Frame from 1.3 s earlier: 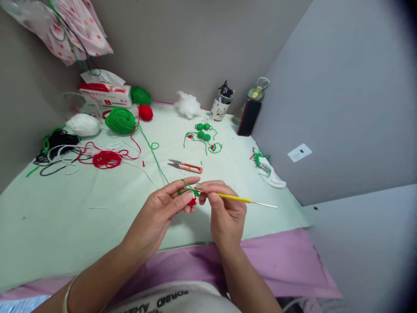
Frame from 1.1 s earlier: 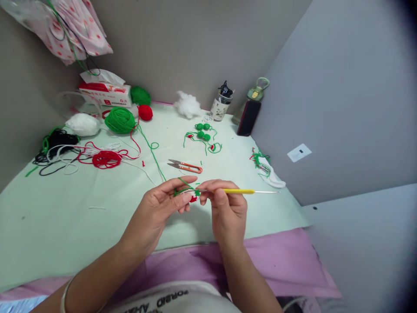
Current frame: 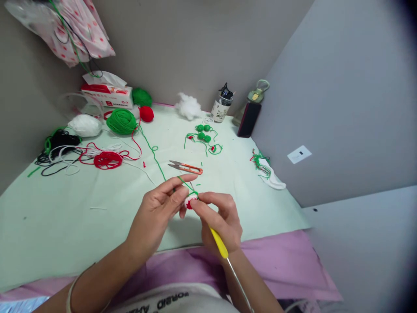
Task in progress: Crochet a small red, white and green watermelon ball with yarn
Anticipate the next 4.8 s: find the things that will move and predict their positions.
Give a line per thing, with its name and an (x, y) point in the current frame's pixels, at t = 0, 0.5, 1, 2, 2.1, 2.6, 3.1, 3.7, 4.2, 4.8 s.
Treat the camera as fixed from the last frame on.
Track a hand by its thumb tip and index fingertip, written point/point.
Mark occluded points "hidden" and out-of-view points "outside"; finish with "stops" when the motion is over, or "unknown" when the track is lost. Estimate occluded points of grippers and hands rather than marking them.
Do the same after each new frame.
yellow-handled crochet hook: (220, 243) (215, 244) (218, 245) (241, 202) (229, 222) (234, 195) (241, 193) (235, 225) (245, 206) (246, 193)
red, white and green crochet piece: (192, 201) (188, 199) (195, 197) (197, 199) (195, 198) (196, 199) (193, 199) (188, 197) (187, 195) (187, 193)
left hand: (191, 184)/(196, 176) (184, 186)/(188, 177) (193, 193)/(196, 167) (201, 195)/(201, 176) (199, 193)/(198, 173) (200, 195)/(201, 178) (195, 196)/(196, 180) (194, 196)/(194, 179) (194, 193)/(195, 178) (193, 190)/(196, 179)
right hand: (198, 210)/(192, 201) (197, 212)/(186, 202) (202, 211)/(189, 201) (208, 196)/(200, 194) (202, 201)/(193, 195) (210, 190)/(202, 191) (221, 192)/(209, 194) (206, 210)/(192, 206) (216, 199)/(204, 196) (219, 190)/(208, 191)

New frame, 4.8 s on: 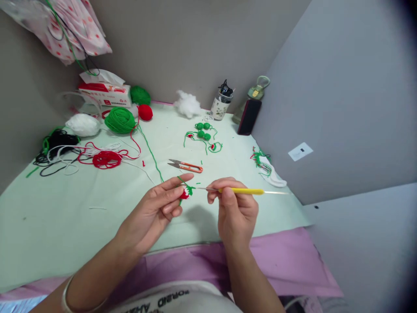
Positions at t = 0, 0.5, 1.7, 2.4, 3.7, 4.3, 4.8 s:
yellow-handled crochet hook: (245, 191) (235, 186) (241, 189) (245, 201) (204, 237) (231, 191) (236, 189)
red, white and green crochet piece: (186, 192) (191, 198) (192, 205) (191, 203) (187, 195) (191, 202) (187, 201)
left hand: (191, 189)/(195, 177) (194, 194)/(195, 179) (194, 202)/(198, 183) (193, 198)/(195, 182) (194, 191)/(197, 176) (193, 197)/(197, 180) (191, 196)/(194, 183)
right hand: (218, 189)/(207, 190) (218, 187)/(206, 191) (222, 191)/(210, 197) (220, 199)/(207, 200) (195, 203)/(185, 196) (209, 189)/(199, 190) (216, 190)/(204, 195)

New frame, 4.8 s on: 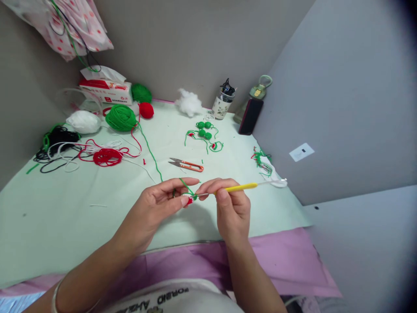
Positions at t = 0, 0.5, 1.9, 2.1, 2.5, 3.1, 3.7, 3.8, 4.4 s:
yellow-handled crochet hook: (239, 188) (203, 242) (234, 187) (230, 181) (229, 188) (237, 195) (237, 196) (233, 187) (232, 194)
left hand: (193, 194)/(196, 182) (192, 191)/(194, 172) (192, 190)/(195, 172) (189, 192)/(197, 175) (196, 195)/(199, 178) (191, 193)/(192, 177) (188, 189)/(191, 173) (187, 187)/(189, 171) (194, 190)/(194, 172)
right hand: (219, 189)/(207, 193) (196, 205)/(182, 199) (212, 186)/(202, 187) (217, 181)/(208, 186) (209, 187)/(200, 189) (213, 193)/(200, 193) (212, 191)/(201, 191) (214, 186)/(204, 189) (204, 190)/(194, 189)

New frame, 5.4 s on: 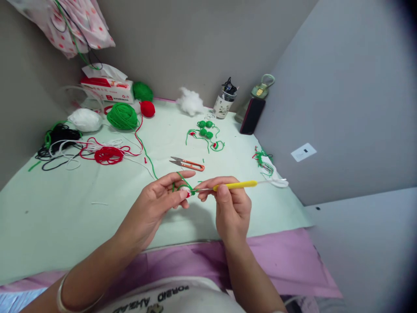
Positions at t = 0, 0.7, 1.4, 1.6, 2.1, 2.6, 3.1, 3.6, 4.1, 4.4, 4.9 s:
yellow-handled crochet hook: (239, 185) (242, 205) (231, 228) (205, 241) (231, 199) (231, 189) (231, 194) (234, 198) (236, 192) (239, 191) (238, 196)
left hand: (191, 188)/(194, 172) (192, 190)/(192, 172) (193, 191)/(192, 173) (192, 190)/(192, 171) (195, 189)/(193, 169) (193, 185)/(194, 172) (187, 181)/(190, 171) (185, 183)/(186, 168) (189, 183)/(189, 162) (190, 186)/(190, 168) (197, 190)/(187, 158)
right hand: (220, 184)/(207, 186) (212, 199)/(200, 193) (201, 206)/(188, 197) (195, 207)/(183, 198) (202, 194)/(191, 191) (209, 184)/(201, 184) (205, 189)/(194, 191) (209, 191)/(198, 190) (214, 188)/(205, 189) (218, 186)/(208, 186) (213, 191)/(203, 191)

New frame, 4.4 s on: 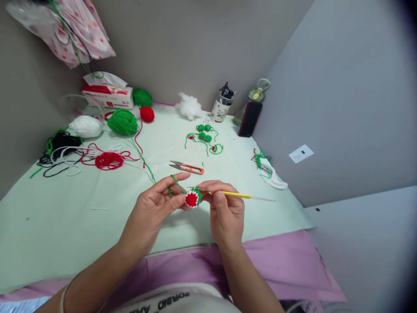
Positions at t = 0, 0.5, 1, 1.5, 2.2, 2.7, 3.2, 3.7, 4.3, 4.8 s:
yellow-handled crochet hook: (236, 195) (235, 200) (233, 199) (232, 200) (231, 199) (231, 200) (233, 199) (235, 200) (213, 235) (237, 188)
left hand: (189, 190)/(188, 173) (196, 194)/(186, 163) (196, 197)/(185, 163) (190, 190)/(182, 162) (188, 189)/(180, 164) (187, 187)/(183, 166) (183, 183)/(184, 171) (188, 191)/(183, 168) (194, 194)/(189, 171) (187, 195)/(190, 174)
right hand: (216, 190)/(206, 191) (212, 195)/(202, 196) (213, 194)/(202, 194) (211, 194)/(200, 194) (210, 192)/(201, 193) (207, 193)/(200, 194) (211, 191)/(201, 192) (212, 192)/(204, 193) (196, 204)/(190, 195) (222, 186)/(211, 190)

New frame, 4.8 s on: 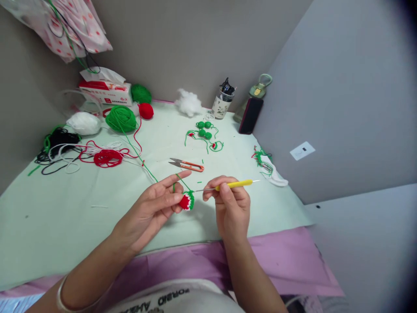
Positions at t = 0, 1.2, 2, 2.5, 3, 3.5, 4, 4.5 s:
yellow-handled crochet hook: (237, 184) (232, 189) (231, 189) (229, 189) (236, 185) (246, 193) (231, 240) (249, 198)
red, white and green crochet piece: (186, 202) (202, 198) (204, 197) (202, 195) (198, 193) (192, 194) (190, 195) (189, 195)
left hand: (187, 192)/(189, 171) (184, 177)/(195, 161) (196, 183)/(197, 166) (198, 189)/(198, 171) (197, 190)/(193, 170) (194, 191)/(192, 171) (190, 194)/(190, 174) (192, 188)/(191, 168)
right hand: (222, 183)/(211, 187) (206, 188)/(207, 186) (206, 186)/(207, 184) (206, 184)/(207, 183) (213, 183)/(210, 182) (221, 190)/(211, 191) (202, 208)/(191, 201) (220, 193)/(210, 193)

